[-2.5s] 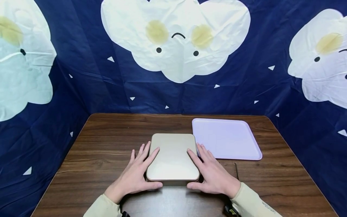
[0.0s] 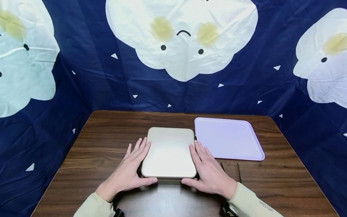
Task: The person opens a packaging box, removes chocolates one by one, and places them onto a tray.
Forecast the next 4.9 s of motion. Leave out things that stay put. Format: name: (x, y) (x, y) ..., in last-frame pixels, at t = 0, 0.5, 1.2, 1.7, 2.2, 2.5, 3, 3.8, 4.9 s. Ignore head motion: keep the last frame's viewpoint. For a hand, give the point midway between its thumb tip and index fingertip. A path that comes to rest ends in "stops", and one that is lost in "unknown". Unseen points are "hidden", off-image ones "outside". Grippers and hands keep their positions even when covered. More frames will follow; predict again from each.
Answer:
square gold tin lid: (169, 152) (158, 150) (138, 152) (125, 154) (120, 156) (117, 157) (112, 157) (107, 161) (109, 165)
left hand: (148, 161) (136, 160) (115, 161) (103, 165) (98, 167) (95, 167) (91, 168) (87, 170) (87, 173)
right hand: (182, 163) (170, 161) (150, 161) (136, 163) (129, 164) (127, 166) (120, 166) (114, 171) (115, 176)

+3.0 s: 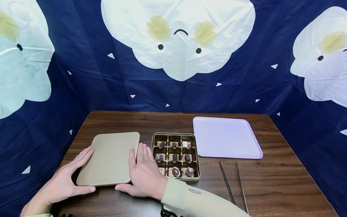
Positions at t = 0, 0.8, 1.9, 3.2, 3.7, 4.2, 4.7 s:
square gold tin lid: (110, 159) (105, 162) (107, 166) stops
left hand: (89, 170) (84, 172) (85, 175) (85, 175) (86, 176) (85, 174) (82, 165)
right hand: (119, 167) (112, 172) (113, 177) (113, 178) (113, 178) (110, 178) (99, 178)

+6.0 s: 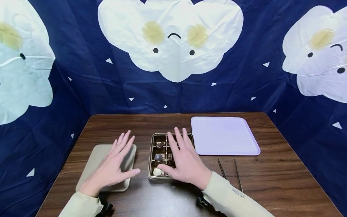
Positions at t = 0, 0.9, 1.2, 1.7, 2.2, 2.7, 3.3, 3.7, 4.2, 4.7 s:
metal tongs: (235, 189) (235, 189) (235, 189) (235, 189) (235, 189) (235, 189) (235, 188) (239, 187) (244, 180) (235, 162)
left hand: (132, 154) (147, 155) stops
right hand: (159, 149) (207, 151) (222, 158) (231, 175) (232, 184) (232, 186) (232, 191) (236, 193) (238, 181) (229, 159)

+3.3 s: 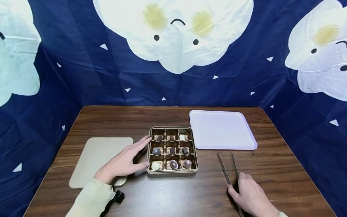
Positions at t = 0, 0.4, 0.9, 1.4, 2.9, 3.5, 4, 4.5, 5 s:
metal tongs: (234, 183) (237, 181) (242, 176) (236, 158) (193, 121) (180, 120) (171, 117) (166, 117) (168, 119)
right hand: (230, 186) (234, 187) (238, 176) (230, 155) (184, 122) (169, 118) (161, 122) (158, 124) (160, 125)

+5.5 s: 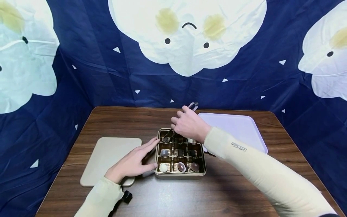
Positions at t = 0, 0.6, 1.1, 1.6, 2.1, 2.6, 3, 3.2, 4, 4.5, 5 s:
metal tongs: (181, 122) (184, 122) (189, 119) (196, 116) (218, 108) (231, 109) (232, 110) (230, 111) (227, 112) (231, 112) (230, 110)
dark oval chocolate: (166, 140) (166, 139) (168, 136) (171, 131) (189, 119) (204, 117) (208, 118) (208, 118) (205, 119) stops
right hand: (173, 127) (177, 124) (180, 120) (186, 116) (208, 109) (224, 109) (225, 112) (223, 112) (220, 113) (222, 111) (219, 109)

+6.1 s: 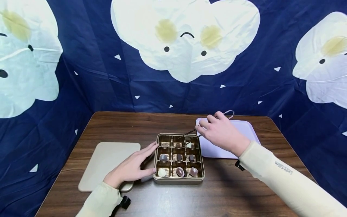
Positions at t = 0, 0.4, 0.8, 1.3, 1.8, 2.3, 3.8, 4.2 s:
metal tongs: (206, 128) (202, 127) (200, 127) (199, 128) (197, 129) (195, 128) (201, 129) (202, 129)
right hand: (196, 128) (191, 127) (191, 129) (191, 131) (190, 132) (190, 133) (193, 131) (195, 131)

